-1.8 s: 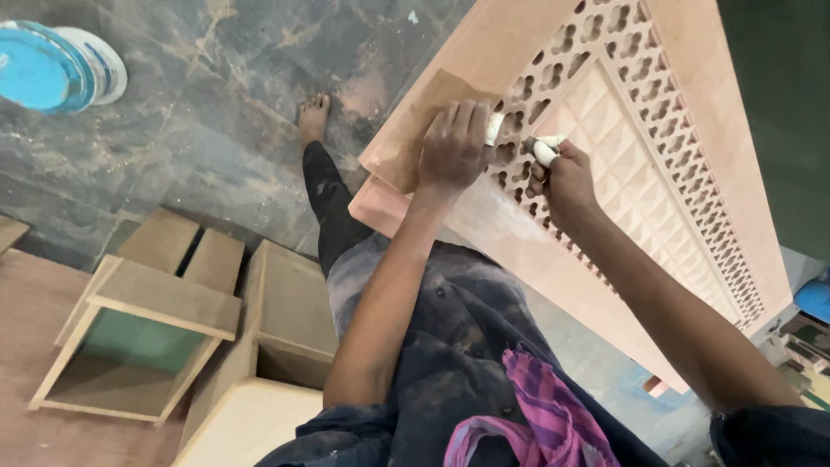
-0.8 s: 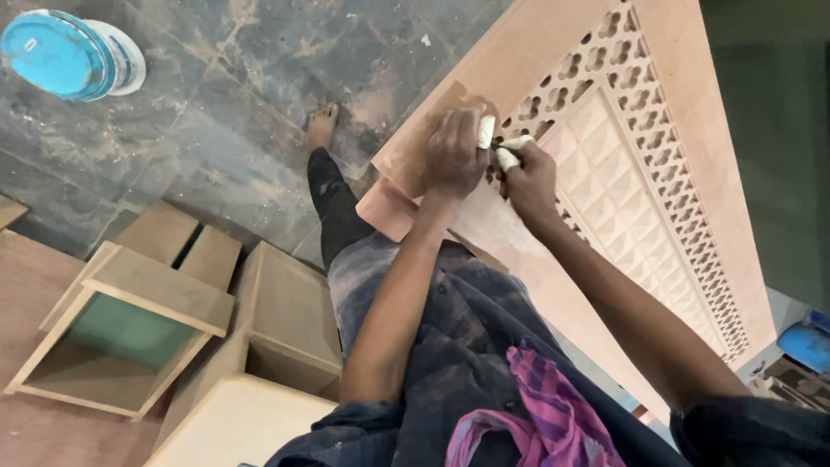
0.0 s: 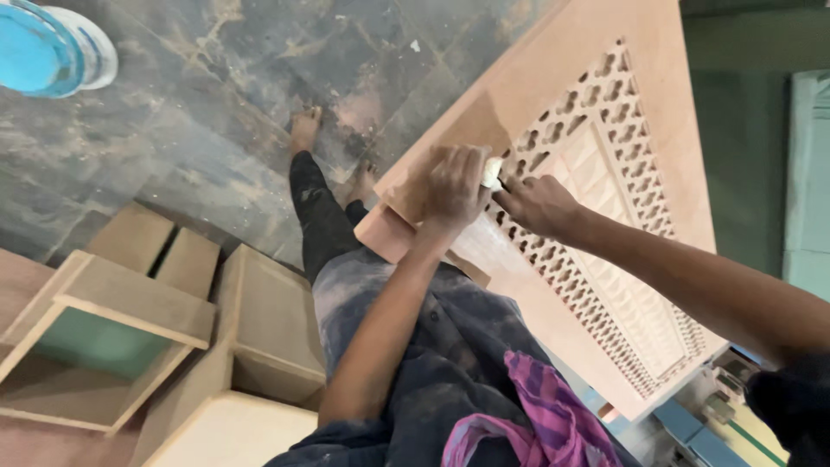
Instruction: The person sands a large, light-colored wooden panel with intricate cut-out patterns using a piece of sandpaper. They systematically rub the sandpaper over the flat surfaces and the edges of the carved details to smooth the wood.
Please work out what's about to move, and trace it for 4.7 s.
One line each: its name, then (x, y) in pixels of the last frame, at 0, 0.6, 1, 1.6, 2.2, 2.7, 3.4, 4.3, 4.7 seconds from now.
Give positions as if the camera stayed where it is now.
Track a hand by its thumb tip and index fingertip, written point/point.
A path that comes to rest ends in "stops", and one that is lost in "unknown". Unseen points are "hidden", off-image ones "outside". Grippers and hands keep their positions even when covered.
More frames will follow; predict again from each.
small dark sandpaper piece: (501, 185) (522, 176) (499, 176) (498, 188) (513, 180) (505, 173) (515, 174) (511, 185) (485, 179)
right hand: (512, 204)/(503, 193) (536, 184)/(520, 180) (506, 187)/(500, 179) (493, 209)/(491, 199) (517, 185)/(511, 181) (498, 198)/(494, 191) (514, 204)/(509, 192) (528, 196)/(513, 188) (499, 174)/(495, 175)

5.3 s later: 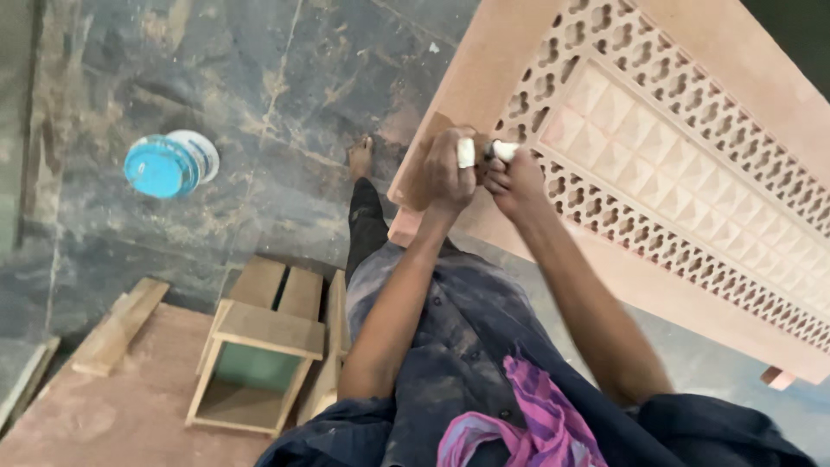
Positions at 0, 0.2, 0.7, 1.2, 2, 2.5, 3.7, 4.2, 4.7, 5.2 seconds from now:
small dark sandpaper piece: (490, 149) (518, 162) (499, 158) (498, 168) (490, 158) (489, 154) (519, 164) (499, 176) (499, 172) (492, 158)
left hand: (465, 147)/(471, 135) (458, 147)/(459, 137) (450, 133)/(448, 125) (456, 131)/(451, 122) (455, 131)/(453, 119) (455, 131)/(454, 121) (445, 143)/(441, 124) (442, 141)/(439, 128) (446, 148)/(437, 127) (445, 139)/(438, 128)
right hand: (494, 150)/(489, 157) (537, 176)/(529, 164) (500, 191)/(493, 179) (511, 181)/(509, 172) (504, 164)/(501, 145) (513, 167)/(506, 160) (518, 166)/(513, 161) (505, 196)/(496, 183) (511, 184)/(506, 176) (478, 182)/(481, 172)

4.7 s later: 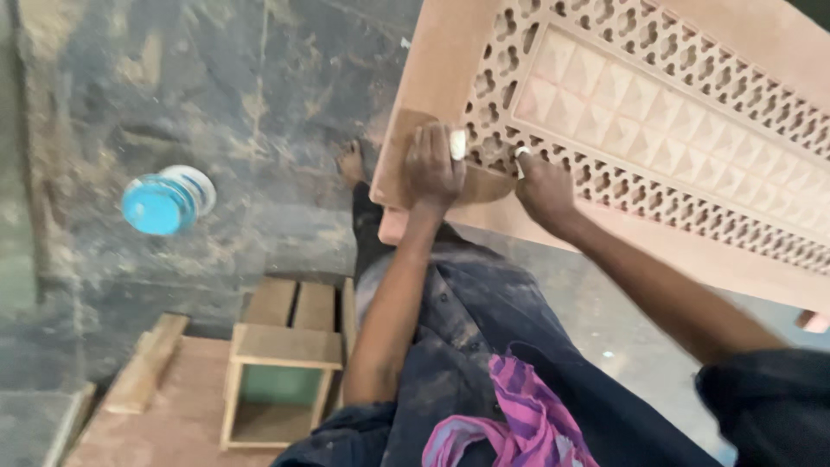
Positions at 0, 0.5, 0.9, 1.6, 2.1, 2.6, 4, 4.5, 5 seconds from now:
small dark sandpaper piece: (517, 157) (508, 145) (498, 149) (496, 143) (501, 141) (499, 145) (483, 157) (470, 150) (484, 157)
left hand: (456, 149)/(444, 129) (454, 140)/(446, 129) (461, 138)/(452, 123) (457, 140)/(450, 127) (460, 134)/(450, 124) (459, 137)/(454, 126) (454, 132)/(459, 115) (452, 137)/(456, 115) (461, 139)/(471, 116)
right hand: (532, 168)/(525, 160) (496, 172)/(499, 161) (513, 172)/(502, 163) (499, 153)/(500, 148) (505, 147)/(499, 144) (496, 164)/(493, 155) (491, 171)/(487, 165) (470, 168)/(474, 157) (499, 169)/(506, 159)

